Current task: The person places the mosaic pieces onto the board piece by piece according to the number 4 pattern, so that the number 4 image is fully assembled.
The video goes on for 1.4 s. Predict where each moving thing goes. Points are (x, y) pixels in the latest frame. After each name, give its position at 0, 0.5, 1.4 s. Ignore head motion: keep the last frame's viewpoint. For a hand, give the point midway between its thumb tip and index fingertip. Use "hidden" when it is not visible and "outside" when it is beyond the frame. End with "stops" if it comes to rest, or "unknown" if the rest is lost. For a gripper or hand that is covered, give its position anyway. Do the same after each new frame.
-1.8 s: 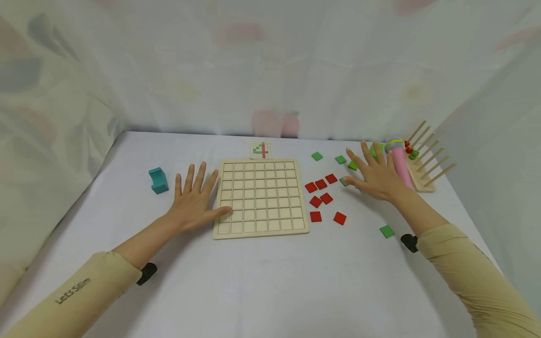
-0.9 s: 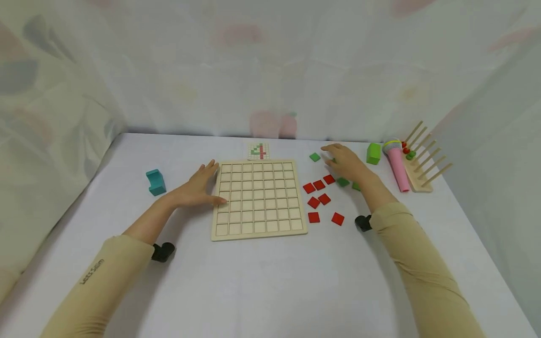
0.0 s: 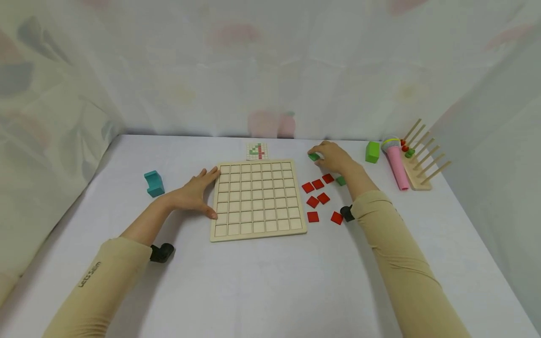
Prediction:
green square mosaic tile: (314, 157) (318, 157) (303, 156)
right hand: (307, 158) (311, 160) (295, 155)

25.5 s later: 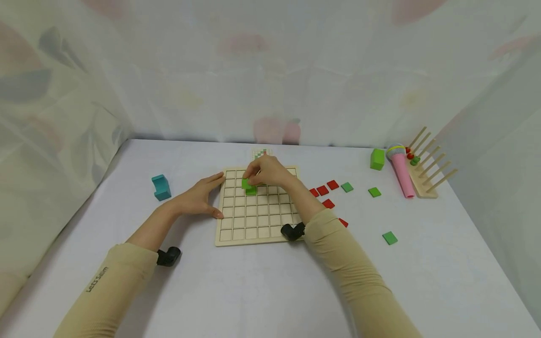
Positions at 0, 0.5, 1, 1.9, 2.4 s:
lime green square mosaic tile: (247, 184) (239, 193) (239, 199) stops
right hand: (240, 181) (233, 191) stops

